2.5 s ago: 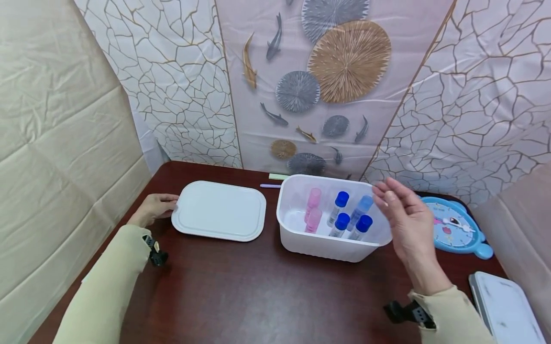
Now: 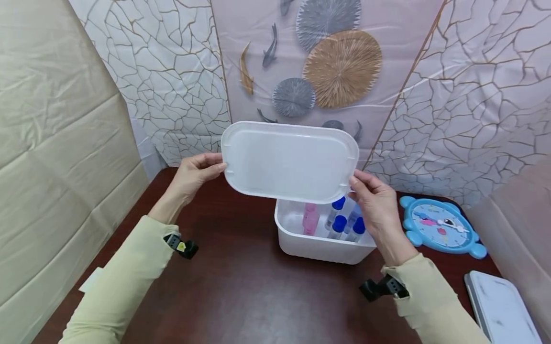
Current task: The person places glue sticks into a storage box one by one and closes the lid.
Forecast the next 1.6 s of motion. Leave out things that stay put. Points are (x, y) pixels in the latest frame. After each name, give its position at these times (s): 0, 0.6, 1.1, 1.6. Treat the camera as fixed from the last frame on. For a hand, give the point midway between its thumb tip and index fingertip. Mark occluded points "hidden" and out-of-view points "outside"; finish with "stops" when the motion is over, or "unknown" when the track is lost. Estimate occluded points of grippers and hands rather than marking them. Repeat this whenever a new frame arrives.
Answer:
white plastic box lid: (289, 162) (312, 178) (318, 183) (328, 200)
left hand: (232, 162) (256, 165) (263, 171) (280, 195)
right hand: (355, 174) (378, 178) (379, 185) (387, 197)

